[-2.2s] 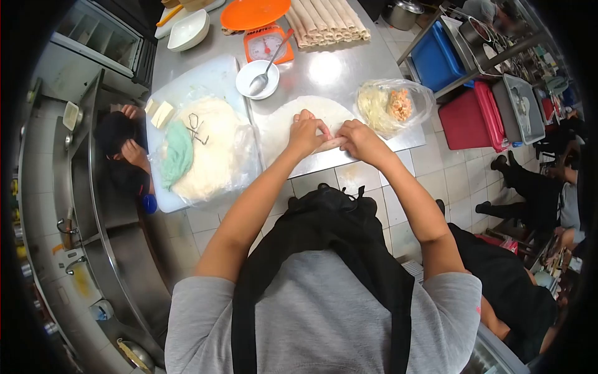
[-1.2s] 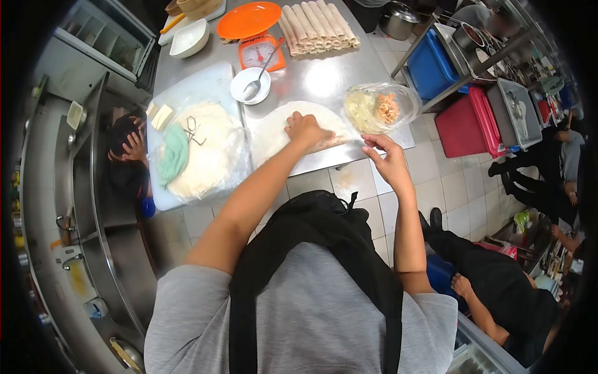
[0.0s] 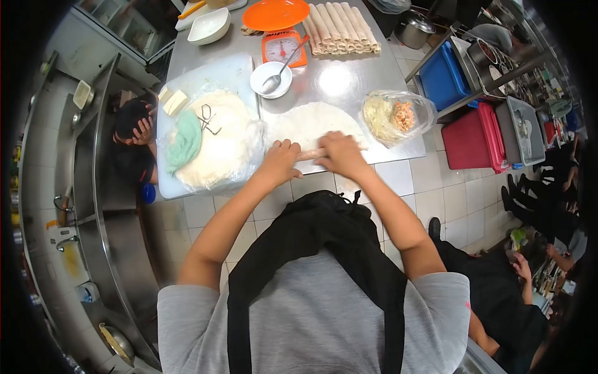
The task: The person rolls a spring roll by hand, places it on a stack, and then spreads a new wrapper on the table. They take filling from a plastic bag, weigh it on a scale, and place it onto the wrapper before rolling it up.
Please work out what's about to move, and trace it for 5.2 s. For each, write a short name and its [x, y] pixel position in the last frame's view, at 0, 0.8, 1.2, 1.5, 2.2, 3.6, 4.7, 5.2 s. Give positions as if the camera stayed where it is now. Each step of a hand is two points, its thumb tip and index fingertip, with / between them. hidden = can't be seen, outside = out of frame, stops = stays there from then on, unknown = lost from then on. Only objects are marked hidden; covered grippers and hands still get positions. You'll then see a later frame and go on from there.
spring roll (wrapper rolled around filling): [312, 152] [316, 145] [316, 143] [315, 138] [308, 135] stops
left hand: [298, 176]/[297, 152] [302, 159]/[308, 146] [303, 153]/[307, 142] [302, 151]/[305, 140] [299, 154]/[301, 133] [299, 166]/[290, 141] [300, 166]/[291, 140] [304, 166]/[296, 139]
right hand: [319, 162]/[323, 149] [332, 149]/[327, 138] [326, 147]/[321, 138] [326, 145]/[325, 143] [265, 97]/[272, 91] [282, 90]/[286, 87] [305, 106]/[318, 97] [300, 110]/[320, 103]

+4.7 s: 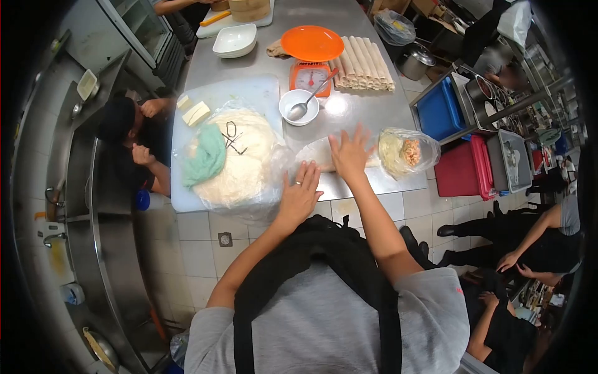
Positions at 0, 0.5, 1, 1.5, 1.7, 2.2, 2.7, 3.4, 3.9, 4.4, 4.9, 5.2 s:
spring roll (wrapper rolled around filling): [326, 165] [329, 163] [329, 164] [337, 163] [339, 163] [338, 163] [334, 165] [333, 153] [333, 143] [330, 135] [350, 158] [341, 136]
left hand: [322, 193]/[317, 169] [325, 193]/[320, 168] [324, 193]/[320, 169] [324, 194]/[320, 168] [324, 193]/[321, 168] [324, 186]/[322, 167] [318, 177]/[323, 164] [323, 160]/[325, 151] [319, 153]/[321, 144] [323, 144]/[323, 131] [336, 182]/[341, 174] [357, 142]/[350, 138]
right hand: [331, 138]/[341, 130] [326, 141]/[342, 135] [327, 141]/[342, 133] [362, 142]/[371, 141] [372, 152]/[374, 149] [355, 153]/[352, 142] [346, 169]/[336, 155] [346, 159]/[328, 142] [345, 147]/[331, 128] [343, 138]/[328, 121] [400, 141]/[360, 116] [355, 133]/[359, 91]

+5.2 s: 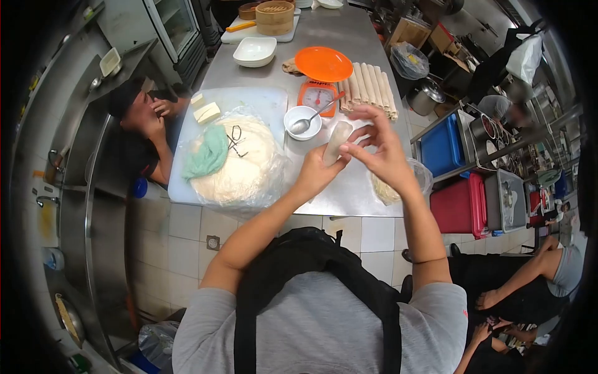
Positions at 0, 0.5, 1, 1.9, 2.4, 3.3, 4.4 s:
spring roll (wrapper rolled around filling): [334, 150] [299, 185] [285, 190] [315, 187] [327, 174] [320, 159] [314, 188]
left hand: [349, 158]/[343, 154] [323, 177]/[317, 179] [305, 177]/[301, 181] [339, 183]/[335, 187] [351, 176]/[343, 166] [338, 164]/[331, 156] [339, 193]/[329, 183]
right hand: [345, 146]/[353, 108] [314, 138]/[314, 134] [303, 124]/[304, 122] [336, 153]/[342, 154] [341, 156]/[345, 147] [328, 164]/[328, 149] [329, 176]/[324, 158]

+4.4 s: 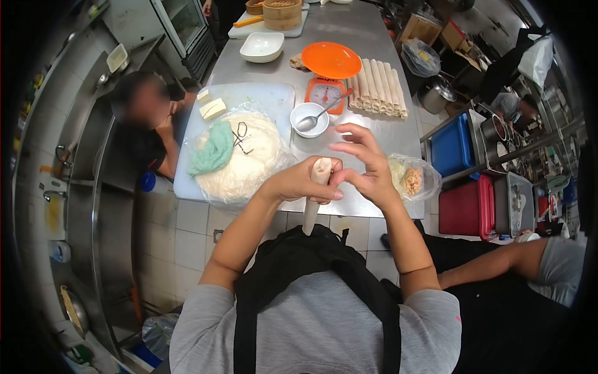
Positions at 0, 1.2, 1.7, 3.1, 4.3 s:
spring roll (wrapper rolled around filling): [316, 190] [338, 156] [322, 159] [303, 160] [318, 185]
left hand: [342, 195]/[332, 185] [329, 226]/[347, 201] [337, 164]/[333, 152] [311, 166]/[306, 163] [336, 187]/[337, 178]
right hand: [332, 178]/[327, 159] [337, 131]/[322, 130] [333, 160]/[332, 122] [304, 149]/[312, 143] [340, 172]/[346, 162]

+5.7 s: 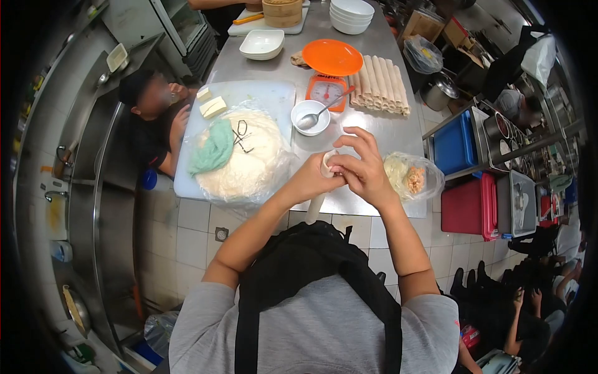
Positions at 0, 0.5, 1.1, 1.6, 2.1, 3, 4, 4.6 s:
spring roll (wrapper rolled around filling): [322, 182] [326, 169] [323, 189] [315, 206] [390, 133] [400, 87] hidden hidden
left hand: [346, 179]/[343, 172] [343, 173]/[335, 165] [348, 190]/[345, 162] [339, 208]/[347, 188] [294, 202]/[304, 202] [290, 234]/[281, 227] [242, 192]/[234, 180] [241, 181]/[239, 170]
right hand: [336, 171]/[334, 164] [334, 171]/[334, 163] [332, 176]/[332, 158] [338, 190]/[334, 170] [388, 146]/[394, 124] [402, 94]/[407, 85] [274, 167]/[262, 156] [251, 166]/[243, 157]

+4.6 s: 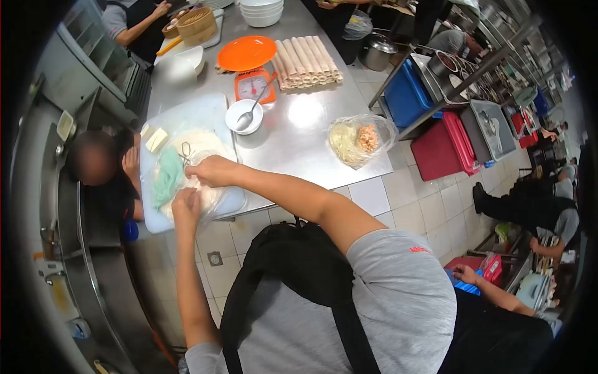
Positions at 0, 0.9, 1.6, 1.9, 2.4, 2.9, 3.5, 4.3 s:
round thin spring roll wrapper: [198, 187] [181, 183] [159, 168] [212, 128] [294, 159] [290, 160] stops
left hand: [198, 198]/[193, 189] [163, 187]/[165, 189] [116, 169]/[116, 167] [148, 113]/[151, 107] [272, 180]/[275, 170] [286, 176]/[284, 160] [357, 147]/[351, 149] [354, 133]/[359, 135]
right hand: [201, 181]/[191, 175] [180, 167]/[164, 157] [157, 138]/[141, 120] [221, 75]/[209, 51] [321, 185]/[316, 174] [366, 139]/[373, 125] [361, 136]/[365, 134] [364, 137]/[364, 128]

